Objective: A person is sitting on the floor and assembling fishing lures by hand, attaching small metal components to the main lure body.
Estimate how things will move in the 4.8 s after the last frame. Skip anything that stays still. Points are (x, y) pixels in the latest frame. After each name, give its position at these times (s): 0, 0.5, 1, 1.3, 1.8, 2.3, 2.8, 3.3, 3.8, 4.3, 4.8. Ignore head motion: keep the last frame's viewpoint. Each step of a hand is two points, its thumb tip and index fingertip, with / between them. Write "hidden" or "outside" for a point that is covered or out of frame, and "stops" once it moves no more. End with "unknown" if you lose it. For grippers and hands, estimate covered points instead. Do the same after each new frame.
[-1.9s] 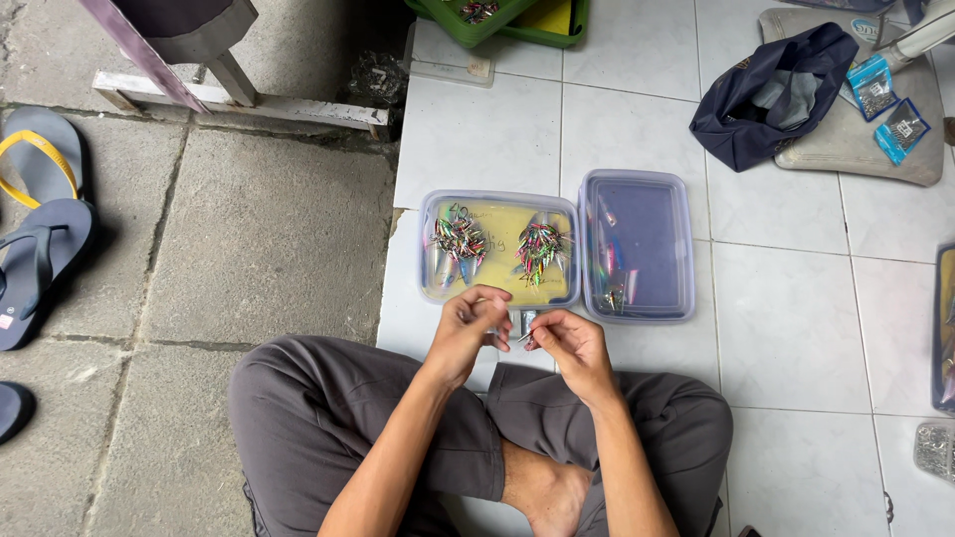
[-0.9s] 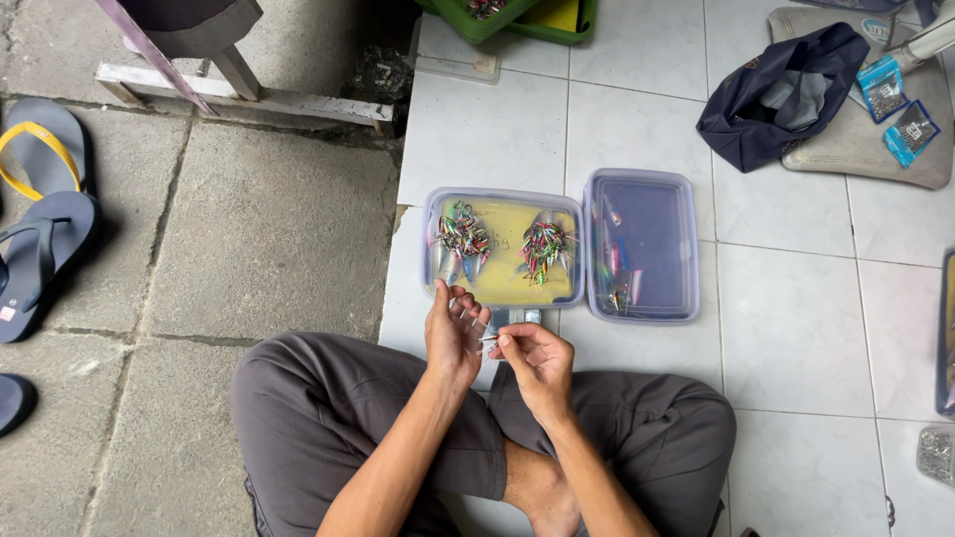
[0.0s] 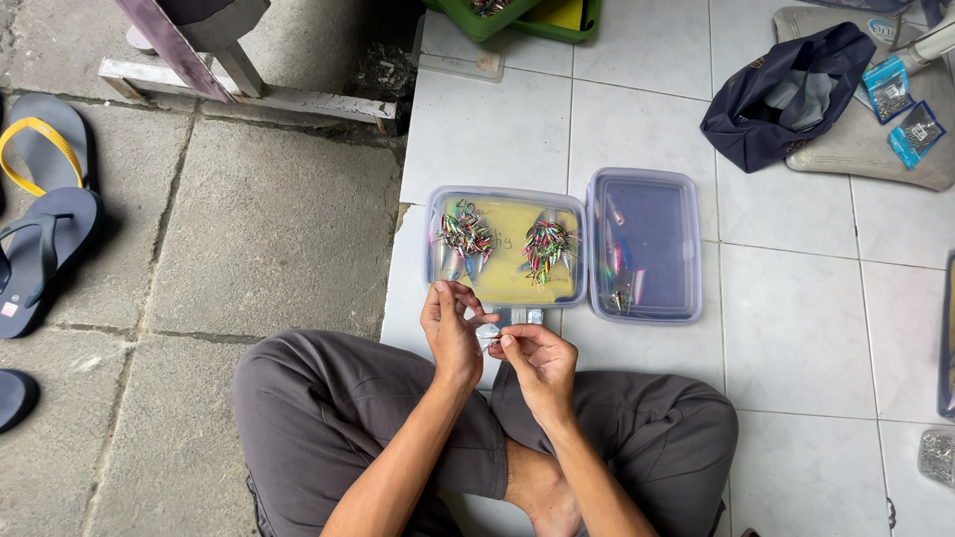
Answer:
small metal fishing lure: (494, 337) (505, 350) (490, 360) (492, 361) (490, 362) (499, 377) (521, 378) (537, 381) (530, 379) (540, 328) (537, 327)
small clear plastic bag: (477, 324) (460, 317) (471, 320) (474, 320) (475, 319) (484, 313) (502, 315) (502, 315) (499, 311) (506, 312) (513, 321)
left hand: (438, 280)/(464, 292) (428, 286)/(454, 294) (435, 283)/(460, 292) (439, 283)/(463, 293) (445, 275)/(471, 285) (457, 278)/(476, 284) (517, 317)/(502, 275) (518, 334)/(496, 263) (503, 313)/(487, 264) (506, 306)/(501, 281) (516, 311)/(512, 285)
right hand: (505, 336)/(503, 331) (509, 344)/(510, 338) (497, 358)/(488, 341) (499, 358)/(488, 344) (500, 364)/(486, 336) (505, 373)/(481, 328) (528, 374)/(498, 322) (545, 374)/(512, 323) (546, 374)/(521, 320) (552, 330)/(544, 322) (547, 328)/(540, 319)

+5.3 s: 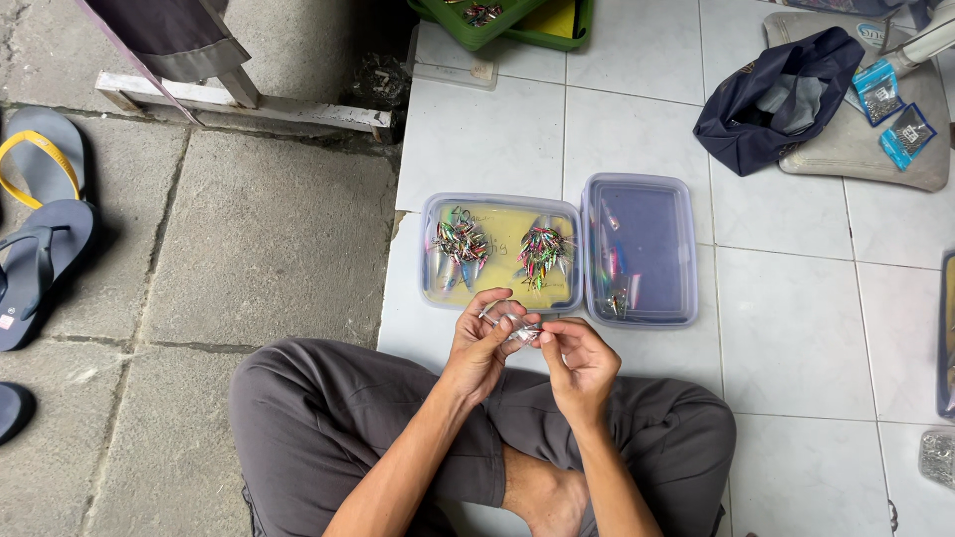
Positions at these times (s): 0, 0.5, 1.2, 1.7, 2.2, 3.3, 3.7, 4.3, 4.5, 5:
left hand: (510, 316)/(509, 292) (512, 314)/(514, 298) (506, 309)/(516, 302) (516, 335)/(514, 281) (516, 326)/(508, 282) (509, 322)/(510, 280) (512, 322)/(510, 282) (507, 312)/(512, 301) (543, 340)/(526, 310) (541, 335)/(521, 306)
right hand: (543, 333)/(545, 324) (544, 326)/(544, 327) (541, 327)/(531, 326) (545, 343)/(543, 336) (542, 339)/(542, 322) (533, 345)/(526, 337) (531, 341)/(524, 333) (555, 329)/(554, 326) (549, 327)/(549, 322) (546, 327)/(543, 323)

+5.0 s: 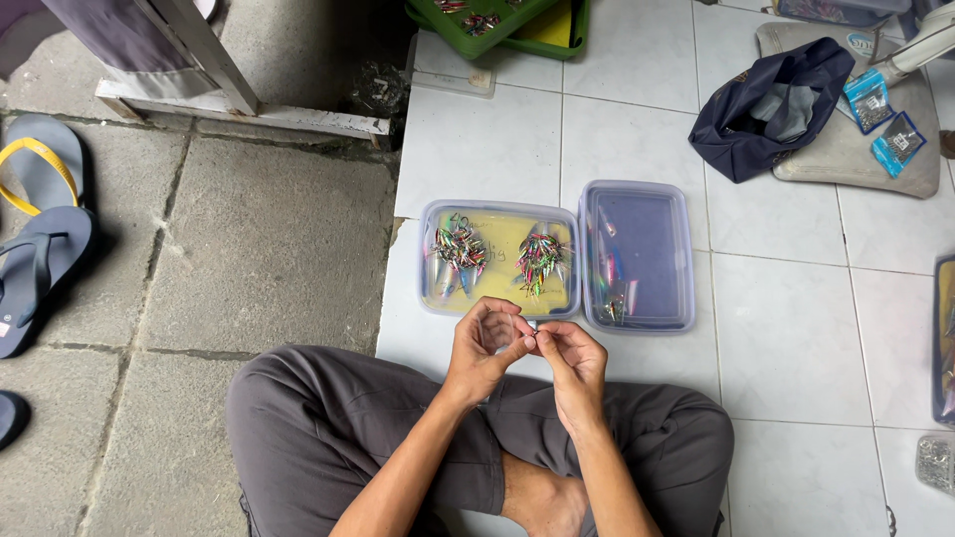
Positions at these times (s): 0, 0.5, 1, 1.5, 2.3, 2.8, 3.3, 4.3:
small metal fishing lure: (534, 333) (527, 332) (528, 339) (532, 333) (536, 336) (534, 336) (530, 343) (517, 352)
left hand: (539, 341)/(520, 311) (528, 332)/(508, 306) (534, 342)/(515, 311) (528, 332)/(519, 316) (531, 334)/(513, 305) (530, 334)/(514, 305) (482, 311)/(484, 284) (500, 316)/(497, 280)
right hand: (544, 332)/(542, 329) (528, 337)/(529, 327) (537, 343)/(535, 334) (540, 331)/(535, 329) (548, 331)/(541, 330) (541, 337)/(538, 331) (538, 339)/(538, 337) (524, 355)/(521, 338)

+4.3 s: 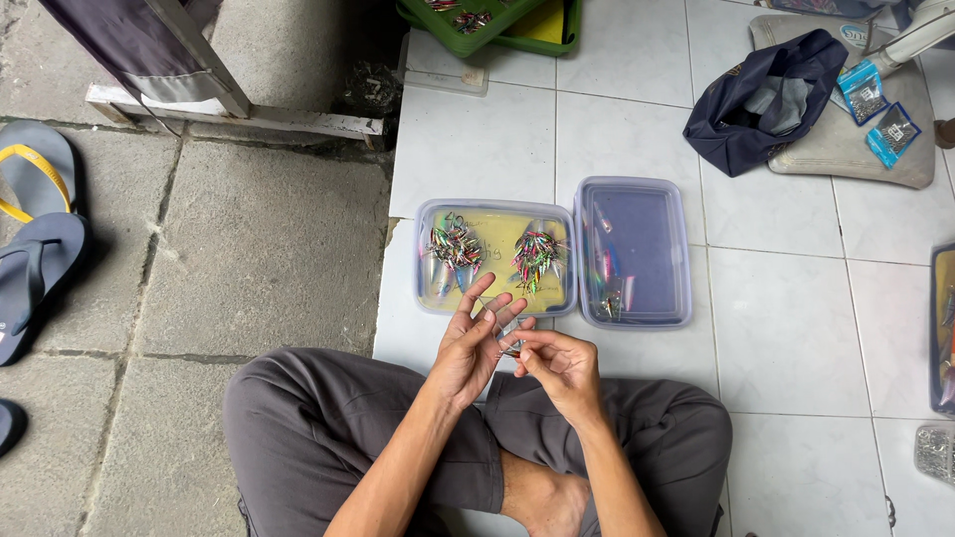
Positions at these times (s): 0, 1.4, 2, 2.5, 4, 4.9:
small metal fishing lure: (512, 349) (509, 349) (505, 355) (505, 352) (554, 349) (548, 348)
small clear plastic bag: (498, 328) (498, 327) (499, 323) (500, 325) (511, 325) (521, 335)
left hand: (494, 313)/(491, 277) (499, 313)/(489, 278) (502, 314)/(494, 288) (518, 323)/(509, 304) (510, 331)/(512, 306) (516, 340)/(521, 312)
right hand: (519, 353)/(516, 336) (521, 352)/(518, 326) (519, 358)/(514, 325) (511, 352)/(510, 319) (563, 348)/(562, 343) (561, 351)/(559, 346)

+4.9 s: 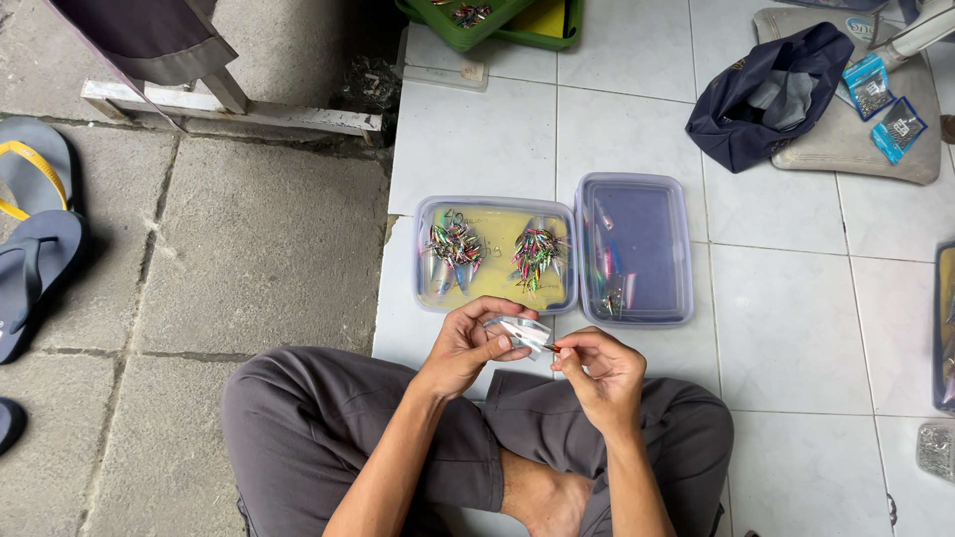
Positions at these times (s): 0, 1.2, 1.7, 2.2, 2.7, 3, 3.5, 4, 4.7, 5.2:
small metal fishing lure: (548, 348) (540, 343) (524, 337) (531, 338) (535, 337) (532, 333) (507, 339) (485, 339) (463, 339) (463, 336)
small clear plastic bag: (521, 334) (522, 339) (532, 336) (535, 335) (543, 331) (541, 325) (509, 332) (488, 337) (464, 336) (464, 334)
left hand: (516, 340)/(521, 310) (529, 353)/(535, 318) (529, 346)/(537, 316) (512, 316)/(543, 310) (535, 340)/(538, 331) (528, 329)/(533, 322) (479, 318)/(506, 292) (436, 288)/(484, 286) (414, 294)/(463, 294) (425, 291)/(467, 300)
right hand: (561, 350)/(559, 345) (558, 348)/(569, 345) (573, 337)/(573, 332) (567, 333)/(562, 329) (567, 324)/(563, 315) (560, 327)/(562, 308) (523, 335)/(536, 331) (505, 348)/(508, 340) (485, 363)/(471, 344) (491, 371)/(462, 336)

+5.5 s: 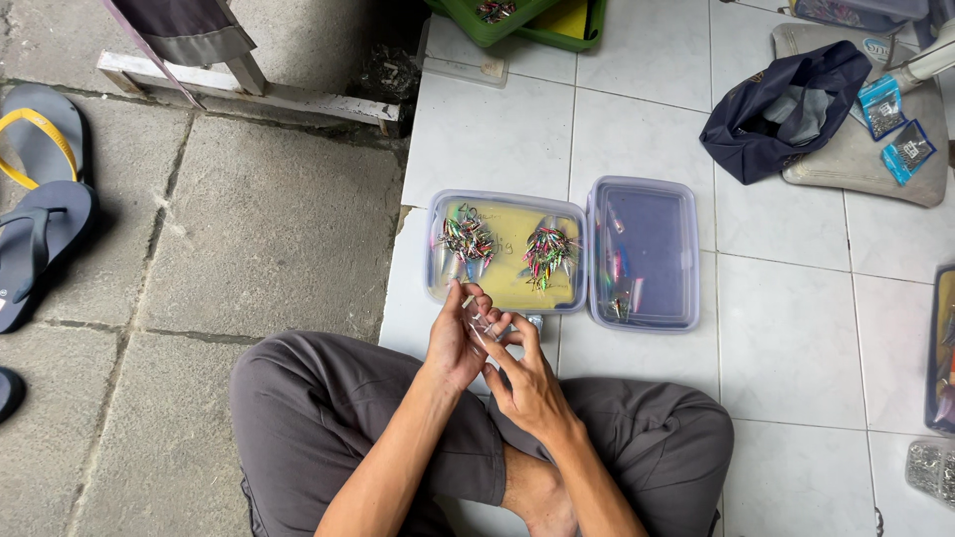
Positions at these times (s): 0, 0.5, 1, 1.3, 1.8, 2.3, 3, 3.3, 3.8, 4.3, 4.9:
small metal fishing lure: (477, 328) (471, 327) (475, 325) (483, 321) (494, 328) (644, 303) stops
small clear plastic bag: (479, 327) (472, 325) (477, 323) (485, 321) (494, 327) (648, 297) stops
small clear plastic bag: hidden hidden hidden hidden hidden hidden hidden hidden (532, 329) (537, 326) (576, 316)
left hand: (454, 280)/(477, 294) (444, 280)/(469, 290) (441, 282)/(473, 291) (452, 284)/(484, 293) (455, 278)/(482, 281) (483, 287)/(494, 286) (479, 286)/(501, 290) (459, 281)/(480, 284) (488, 285)/(496, 291) (525, 336)/(528, 328) (530, 361)/(529, 338)
right hand: (491, 365)/(475, 333) (493, 359)/(472, 339) (501, 355)/(479, 338) (501, 348)/(479, 329) (519, 344)/(520, 321) (665, 308)/(670, 298) (650, 285)/(640, 270) (637, 282)/(633, 274) (536, 330)/(543, 334) (551, 325)/(549, 330) (605, 312)/(598, 313)

